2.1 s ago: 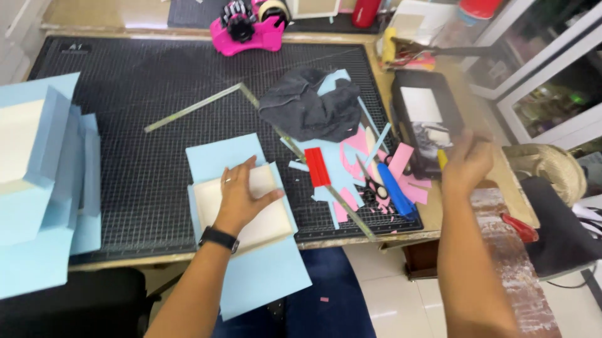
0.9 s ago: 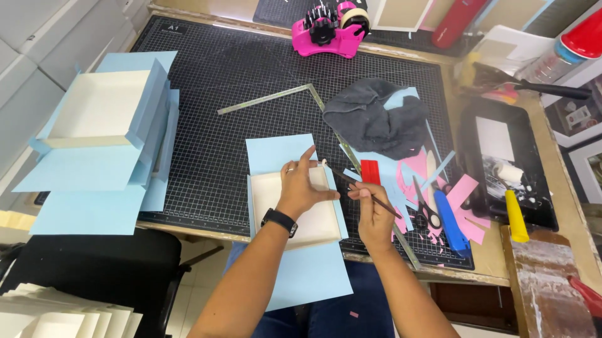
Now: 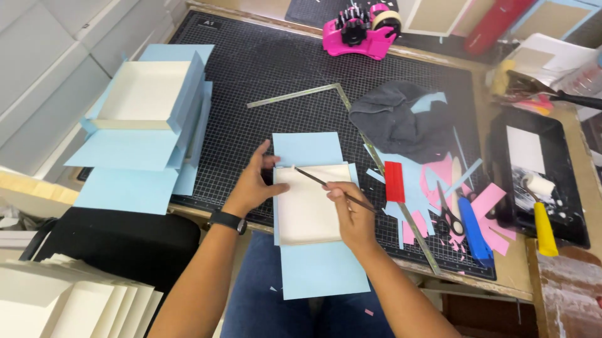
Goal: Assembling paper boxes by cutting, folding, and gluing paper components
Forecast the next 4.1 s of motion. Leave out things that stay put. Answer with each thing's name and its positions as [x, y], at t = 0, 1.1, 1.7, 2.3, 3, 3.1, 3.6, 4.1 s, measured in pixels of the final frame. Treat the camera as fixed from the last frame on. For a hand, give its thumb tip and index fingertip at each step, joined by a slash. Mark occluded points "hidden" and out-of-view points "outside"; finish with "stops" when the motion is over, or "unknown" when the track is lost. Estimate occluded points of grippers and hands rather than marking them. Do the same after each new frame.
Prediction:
thin dark glue brush: [335, 189] [357, 180] [430, 206] [465, 219] [335, 191] [330, 186] [327, 182] [350, 180]
left hand: [287, 189]/[267, 143] [280, 185]/[263, 147] [290, 95]/[287, 90] [346, 190]/[380, 181] [291, 180]/[275, 137] [291, 178]/[279, 135] stops
right hand: [336, 189]/[328, 186] [360, 179]/[349, 176] [441, 208]/[431, 203] [479, 224]/[464, 221] [337, 191]/[327, 187] [330, 186]/[322, 182] [322, 181]/[316, 177] [350, 178]/[340, 176]

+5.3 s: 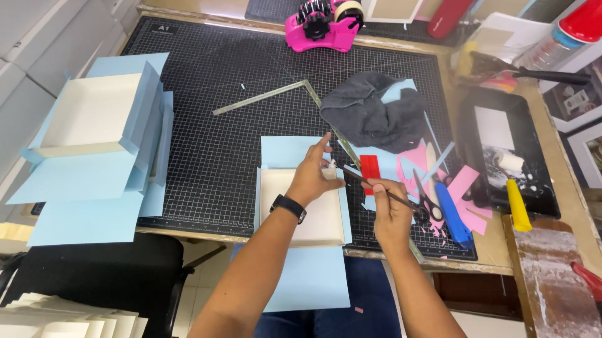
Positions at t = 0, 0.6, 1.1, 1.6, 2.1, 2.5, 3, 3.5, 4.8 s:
thin dark glue brush: [374, 187] [579, 226] [551, 230] [529, 233] stops
dark grey cloth: [373, 112] [373, 112] [374, 111] [395, 117] [391, 122] [398, 127] [384, 130] [379, 128] [403, 104]
red plastic squeegee: [371, 173] [371, 173] [371, 173] [371, 173] [371, 173] [371, 173] [371, 173] [371, 173] [392, 207]
left hand: [344, 185]/[328, 135] [339, 150]/[323, 120] [370, 143]/[372, 126] [398, 147]/[399, 125] [408, 119]/[397, 109] [343, 103]/[369, 101] [392, 124]/[396, 96] [373, 104]/[376, 90] [358, 217]/[351, 213]
right hand: [378, 185]/[368, 182] [570, 207]/[562, 205] [568, 234]/[579, 211] [416, 131]/[385, 141] [417, 115]/[400, 123] [433, 110]/[415, 114] [436, 102]/[415, 119] [413, 82]/[410, 89] [388, 211]/[398, 192]

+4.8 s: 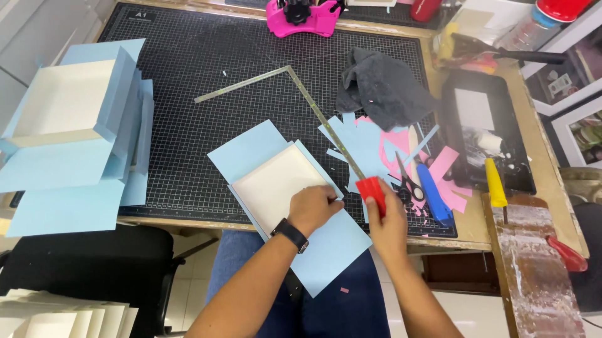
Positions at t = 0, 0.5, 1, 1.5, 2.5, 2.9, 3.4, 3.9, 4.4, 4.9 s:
white box tray with blue paper flaps: [284, 192] [286, 189] [287, 191] [284, 187] [284, 189] [274, 182] [267, 171] stops
red plastic squeegee: [373, 193] [356, 204] [369, 200] [385, 202] [385, 202] [385, 202] [383, 192] [330, 221] [296, 226] [302, 234]
left hand: [341, 205]/[335, 201] [340, 209]/[336, 202] [341, 210]/[334, 203] [335, 217]/[331, 210] [312, 233]/[315, 208] [297, 216]/[301, 208] [311, 182]/[303, 175] [297, 213]/[300, 180] [303, 188]/[300, 185] [301, 188]/[301, 186]
right hand: [369, 197]/[379, 178] [352, 211]/[359, 190] [365, 205]/[373, 186] [344, 219]/[339, 218] [331, 215]/[331, 213] [325, 204]/[322, 193] [380, 196]/[392, 185] [327, 219]/[336, 200] [292, 215]/[305, 209] [299, 220]/[308, 217]

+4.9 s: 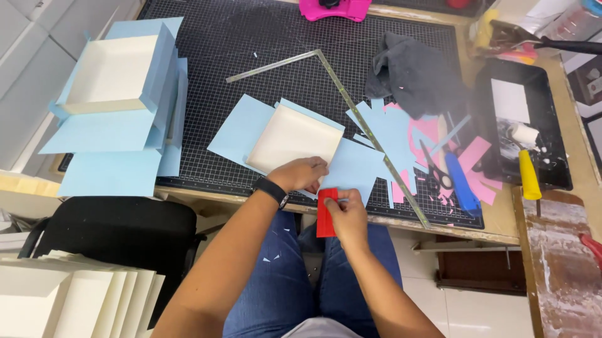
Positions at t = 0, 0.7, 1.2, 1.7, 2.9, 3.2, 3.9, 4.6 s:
white box tray with blue paper flaps: [295, 146] [296, 143] [295, 145] [295, 145] [295, 147] [296, 147] [297, 149] [298, 165]
red plastic squeegee: [327, 212] [325, 202] [345, 193] [329, 193] [391, 184] stops
left hand: [328, 168]/[327, 168] [333, 175]/[328, 170] [319, 194]/[324, 169] [320, 178]/[327, 169] [324, 171]/[327, 171] [324, 169]/[327, 169] [323, 151]/[325, 156] [343, 162]/[336, 158]
right hand: [324, 199]/[333, 197] [330, 192]/[339, 192] [339, 197]/[349, 177] [326, 199]/[330, 178] [326, 194]/[318, 194] [322, 191]/[316, 193] [318, 195]/[316, 194] [310, 233]/[305, 226]

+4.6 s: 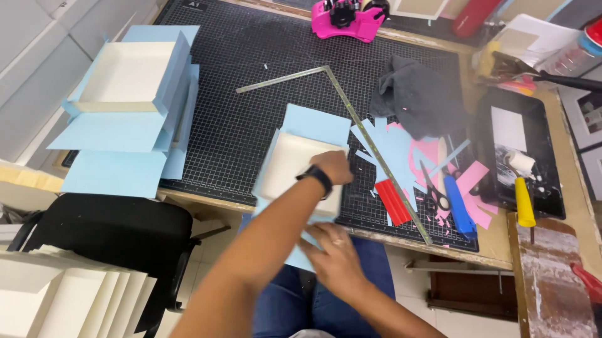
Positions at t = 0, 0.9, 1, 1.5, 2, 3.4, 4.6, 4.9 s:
white box tray with blue paper flaps: [303, 175] [297, 163] [297, 163] [297, 163] [299, 163] [314, 168] [320, 169] [324, 169]
red plastic squeegee: [392, 202] [404, 192] [395, 196] [366, 201] [347, 203] [413, 202] stops
left hand: [347, 176]/[340, 171] [356, 195]/[324, 195] [351, 203]/[327, 190] [335, 205]/[322, 199] [332, 197]/[326, 199] [334, 194]/[322, 210] [347, 175]/[338, 183] [376, 207]/[365, 188]
right hand: [312, 243]/[308, 235] [396, 199]/[404, 194] [388, 202]/[394, 198] [363, 205]/[367, 185] [345, 211]/[346, 190] [330, 220]/[325, 219] [317, 220]/[317, 216] [338, 230]/[335, 225]

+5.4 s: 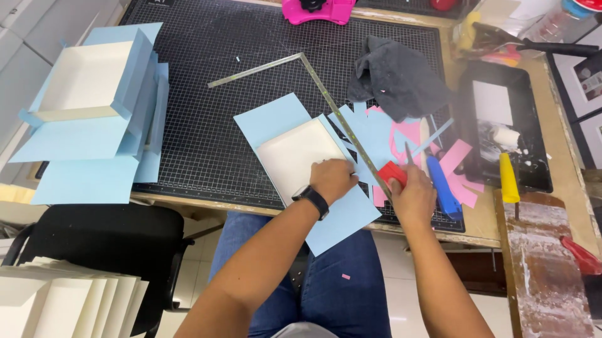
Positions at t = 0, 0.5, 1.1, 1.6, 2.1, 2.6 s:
red plastic squeegee: [393, 177] [370, 183] [360, 179] [404, 182] [406, 190] [406, 190]
left hand: [353, 178]/[350, 177] [355, 176]/[351, 174] [351, 168]/[348, 175] [351, 186]/[347, 181] [343, 198]/[340, 188] [340, 203]/[342, 186]
right hand: [393, 183]/[403, 173] [372, 190]/[379, 171] [365, 186]/[369, 168] [386, 189]/[391, 178] [349, 190]/[345, 189] [346, 191]/[345, 187]

